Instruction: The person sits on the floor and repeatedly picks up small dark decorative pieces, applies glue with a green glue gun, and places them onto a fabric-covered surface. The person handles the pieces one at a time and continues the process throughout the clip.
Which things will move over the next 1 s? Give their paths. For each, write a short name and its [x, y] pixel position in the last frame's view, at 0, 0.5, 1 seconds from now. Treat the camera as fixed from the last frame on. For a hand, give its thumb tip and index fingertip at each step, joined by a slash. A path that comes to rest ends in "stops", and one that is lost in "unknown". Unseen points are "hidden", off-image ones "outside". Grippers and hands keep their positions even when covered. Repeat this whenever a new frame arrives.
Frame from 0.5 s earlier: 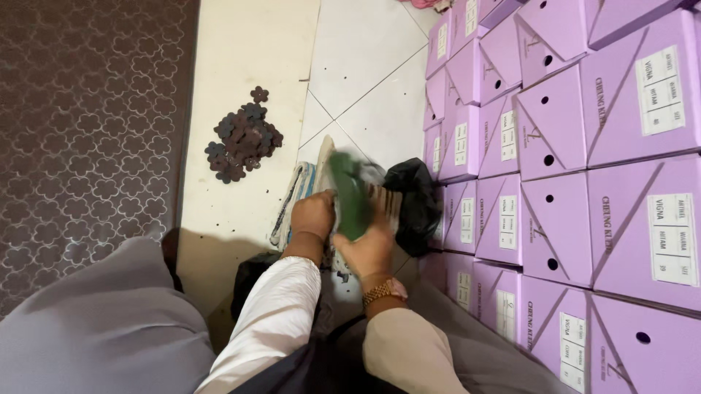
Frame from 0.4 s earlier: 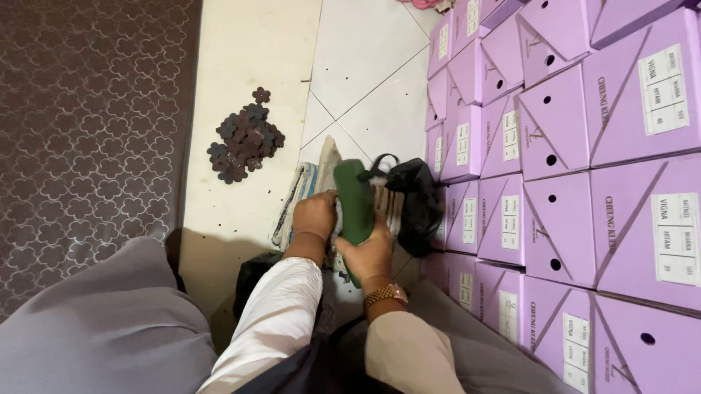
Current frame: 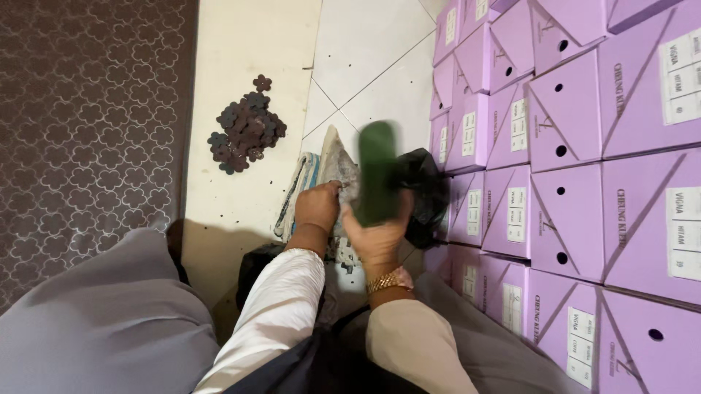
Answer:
green handheld tool: [377, 175] [375, 200] [377, 176]
right hand: [344, 207]/[382, 183] [350, 219]/[371, 211] [346, 199]/[361, 176]

